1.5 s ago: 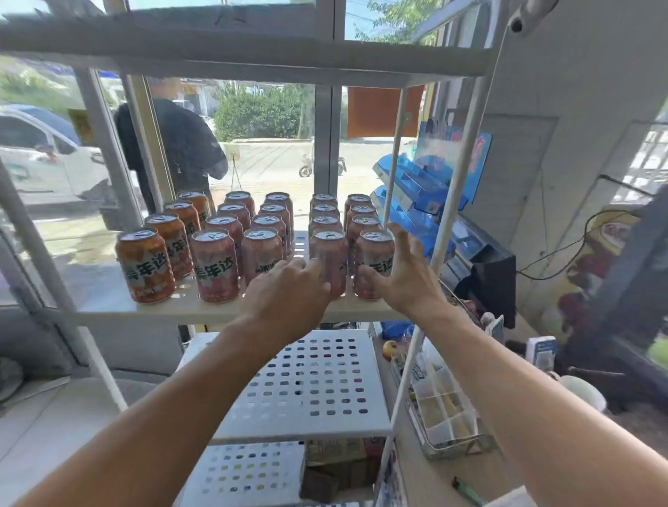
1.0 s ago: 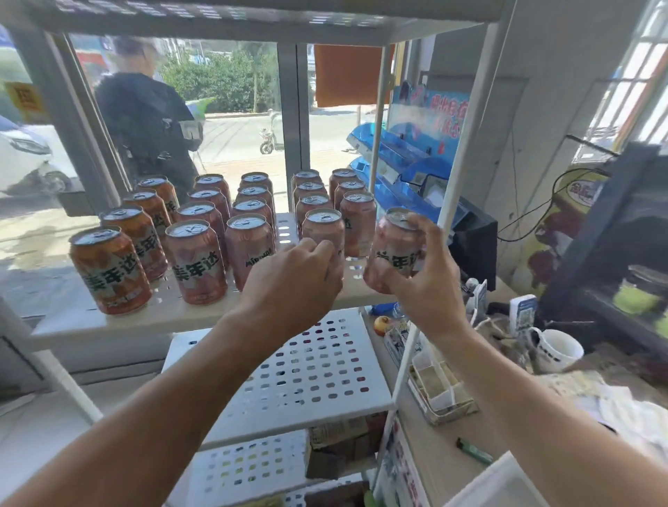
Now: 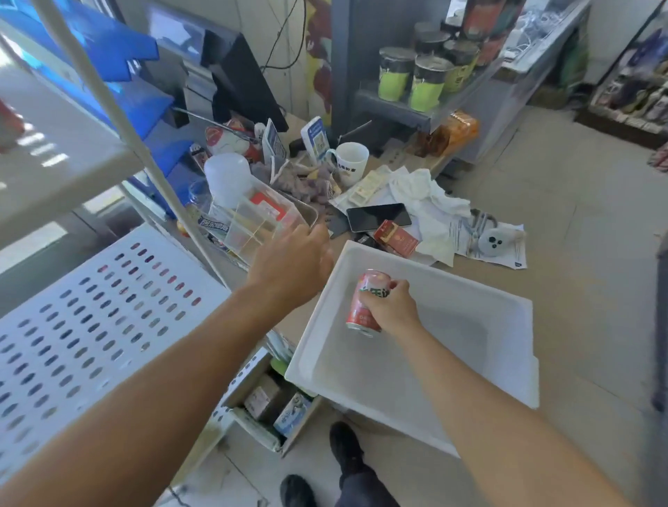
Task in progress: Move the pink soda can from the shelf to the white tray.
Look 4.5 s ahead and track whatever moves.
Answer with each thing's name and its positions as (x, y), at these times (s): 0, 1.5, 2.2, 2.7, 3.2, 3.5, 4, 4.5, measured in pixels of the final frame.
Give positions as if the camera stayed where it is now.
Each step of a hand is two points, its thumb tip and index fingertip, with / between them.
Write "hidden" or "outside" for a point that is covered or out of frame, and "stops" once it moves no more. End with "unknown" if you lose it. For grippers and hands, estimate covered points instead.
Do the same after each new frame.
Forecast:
pink soda can: outside outside outside outside outside (136, 153) (394, 245) (416, 316)
left hand: (329, 245)/(322, 238) (215, 218)/(214, 207) outside outside outside (1, 178)/(24, 166) (338, 218)/(334, 215) (375, 260)/(371, 255)
right hand: (361, 292)/(386, 286) (285, 228)/(292, 202) outside outside outside (104, 183)/(135, 70) (381, 247)/(413, 224) (405, 312)/(427, 308)

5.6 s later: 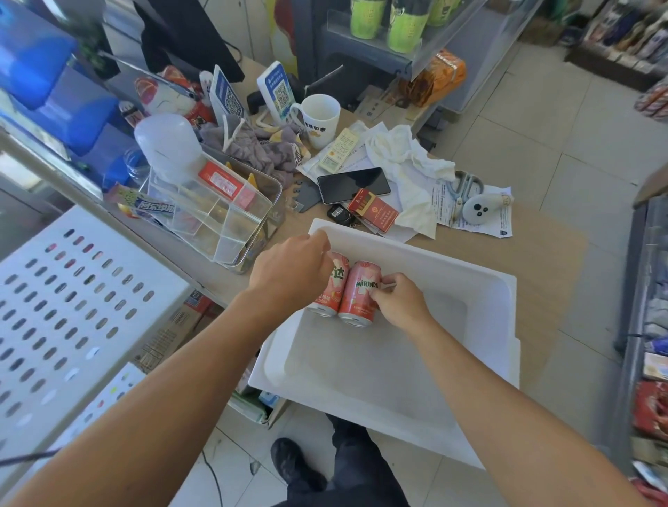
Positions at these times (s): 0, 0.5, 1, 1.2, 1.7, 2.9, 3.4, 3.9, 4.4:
pink soda can: outside outside outside outside outside outside (339, 246) (408, 302) (395, 302)
left hand: (327, 246)/(324, 242) (319, 240)/(316, 237) (176, 193)/(183, 188) outside unknown
right hand: (373, 289)/(380, 282) (383, 276)/(389, 269) (247, 198)/(248, 165) (44, 151)/(33, 91) unknown

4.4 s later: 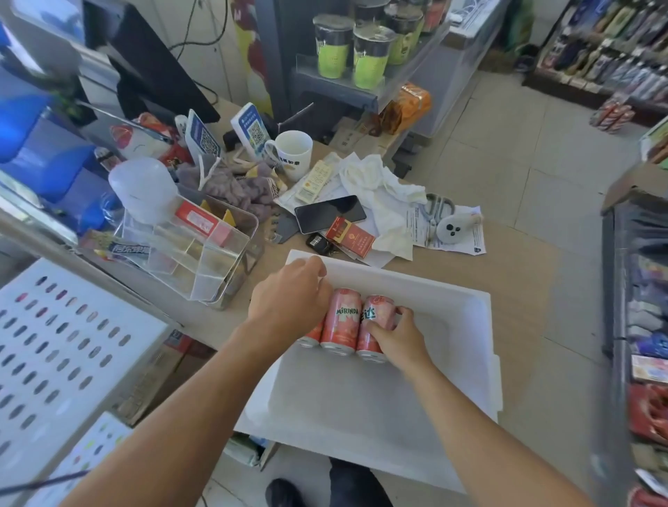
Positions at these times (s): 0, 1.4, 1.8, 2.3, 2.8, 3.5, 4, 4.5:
pink soda can: outside outside outside outside outside (221, 235) (423, 309) (415, 334)
left hand: (326, 274)/(322, 268) (1, 204)/(0, 191) outside outside outside (76, 246)/(74, 227) (369, 279)/(355, 269) (386, 304)/(374, 300)
right hand: (367, 323)/(390, 310) (100, 227)/(94, 166) outside unknown

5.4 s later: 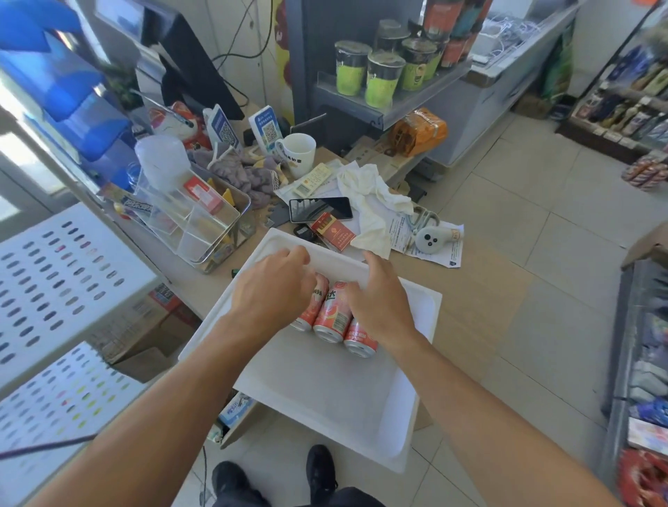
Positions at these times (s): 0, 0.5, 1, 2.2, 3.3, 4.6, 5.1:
pink soda can: outside outside outside outside (380, 292) (390, 334) (390, 334)
left hand: (309, 261)/(304, 254) (132, 216)/(125, 207) outside outside (330, 228)/(329, 219) (236, 181)/(234, 175) outside
right hand: (348, 278)/(357, 246) (194, 214)/(189, 166) outside outside (372, 289)/(400, 261) (263, 190)/(272, 154) outside

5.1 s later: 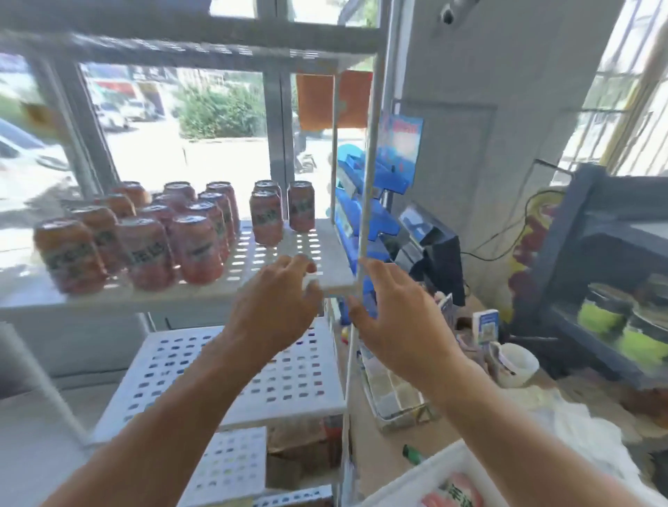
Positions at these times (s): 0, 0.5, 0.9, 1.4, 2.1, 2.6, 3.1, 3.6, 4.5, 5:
pink soda can: (266, 217) (266, 217) (266, 217) (266, 216) (289, 231) (438, 363) outside outside stops
left hand: (314, 275)/(314, 262) (266, 252)/(265, 241) (270, 249)/(268, 241) (270, 247)/(268, 242) (271, 254)/(271, 248) (377, 332)/(375, 323) (462, 436)/(455, 429) (456, 460)/(451, 455) (431, 426)/(425, 417) (348, 329)/(341, 314)
right hand: (347, 292)/(356, 248) (277, 235)/(286, 207) (264, 219)/(271, 191) (251, 223)/(268, 197) (286, 241)/(299, 201) (427, 364)/(464, 315) (527, 505)/(558, 506) (480, 498)/outside (483, 470)/(502, 447) (397, 354)/(403, 314)

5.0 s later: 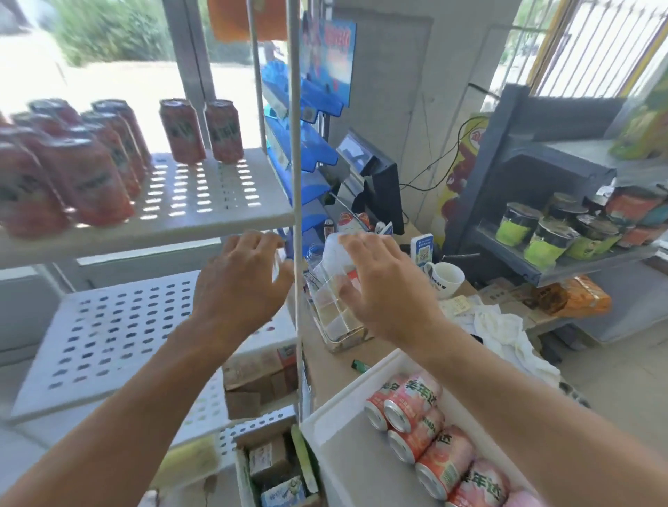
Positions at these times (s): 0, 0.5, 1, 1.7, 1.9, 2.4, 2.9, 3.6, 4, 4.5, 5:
pink soda can: (223, 131) (223, 131) (223, 131) (231, 134) (230, 128) (214, 134) (348, 248) (460, 435) (444, 432) stops
left hand: (286, 256)/(278, 242) (201, 196)/(194, 181) (202, 174)/(200, 164) (208, 169)/(205, 162) (207, 164)/(203, 156) (182, 173)/(179, 161) (291, 243)/(287, 231) (436, 349)/(427, 340) (428, 361)/(421, 349) (422, 358)/(415, 348) (345, 274)/(336, 254)
right hand: (338, 275)/(342, 235) (215, 177)/(213, 137) (217, 135)/(230, 101) (217, 138)/(231, 105) (211, 130)/(229, 91) (190, 139)/(221, 94) (338, 258)/(363, 226) (452, 421)/(468, 423) (443, 414)/(458, 430) (462, 420)/(469, 423) (382, 295)/(391, 261)

